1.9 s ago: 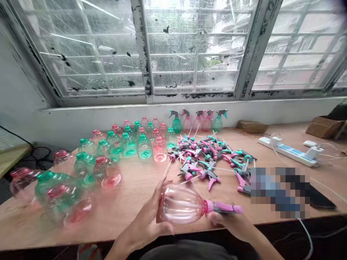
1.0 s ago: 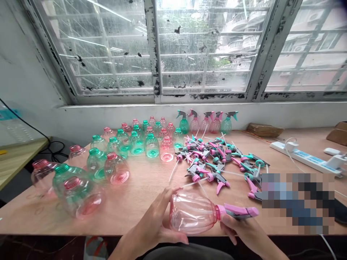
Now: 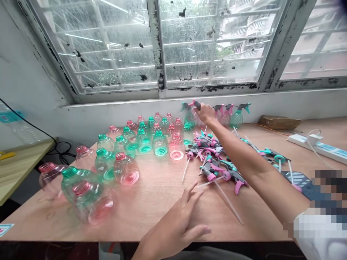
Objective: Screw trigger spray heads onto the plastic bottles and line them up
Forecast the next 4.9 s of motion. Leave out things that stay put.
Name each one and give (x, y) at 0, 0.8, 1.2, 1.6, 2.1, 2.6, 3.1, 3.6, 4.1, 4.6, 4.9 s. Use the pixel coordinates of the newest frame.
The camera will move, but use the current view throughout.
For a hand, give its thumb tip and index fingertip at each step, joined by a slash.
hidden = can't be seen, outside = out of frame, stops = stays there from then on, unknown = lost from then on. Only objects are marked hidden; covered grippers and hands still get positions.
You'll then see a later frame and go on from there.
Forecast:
translucent pink plastic bottle: (176, 147) (176, 147) (176, 147) (176, 147) (176, 147) (178, 146) (184, 163) outside (222, 207) (208, 202) (208, 202)
pink and grey trigger spray head: (234, 176) (234, 176) (234, 176) (234, 176) (234, 176) (232, 174) (281, 156) (296, 160) (296, 165) (317, 171) (308, 173)
left hand: (207, 233)/(207, 187) (209, 234)/(209, 189) (208, 232)/(210, 189) (206, 226)/(206, 187) (189, 147)/(180, 127) (187, 151)/(180, 130) (190, 175)/(186, 149) outside/(221, 221) (235, 236)/(225, 183) (215, 224)/(211, 184) (220, 229)/(209, 181)
right hand: (194, 109)/(200, 108) (194, 116)/(197, 114) (193, 116)/(195, 112) (192, 110)/(194, 104) (240, 177)/(227, 159) (232, 176)/(224, 163) (278, 161)/(279, 144) (291, 164)/(296, 146) (291, 169)/(295, 150) (297, 177)/(305, 154) (296, 174)/(301, 154)

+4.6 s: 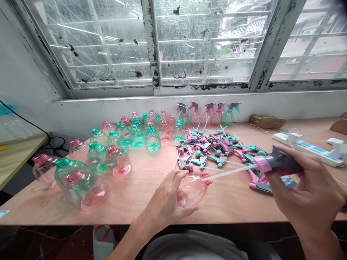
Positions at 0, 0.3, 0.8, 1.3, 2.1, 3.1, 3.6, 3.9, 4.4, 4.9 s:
pink and grey trigger spray head: (277, 162) (271, 164) (260, 171) (225, 193) (224, 191) (225, 192) (227, 192) stops
left hand: (195, 209)/(193, 175) (198, 214)/(192, 173) (200, 221)/(192, 170) (184, 198)/(183, 174) (191, 213)/(176, 167) (184, 217)/(180, 177) (182, 216)/(173, 171) (184, 216)/(177, 176) (184, 220)/(177, 175) (184, 215)/(180, 175)
right hand: (263, 167)/(268, 147) (262, 165)/(266, 148) (254, 174)/(257, 159) (215, 193)/(213, 187) (212, 192)/(212, 188) (213, 195)/(212, 189) (215, 193)/(214, 188) (215, 198)/(214, 193) (216, 196)/(214, 190) (216, 196)/(214, 189)

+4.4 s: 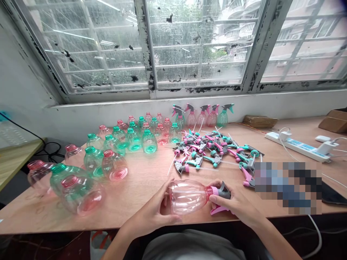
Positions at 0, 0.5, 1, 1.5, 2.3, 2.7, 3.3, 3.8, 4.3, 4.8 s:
left hand: (179, 220)/(173, 176) (180, 216)/(176, 177) (179, 219)/(172, 175) (178, 215)/(172, 174) (178, 214)/(170, 173) (176, 212)/(172, 174) (178, 212)/(172, 174) (178, 215)/(171, 176) stops

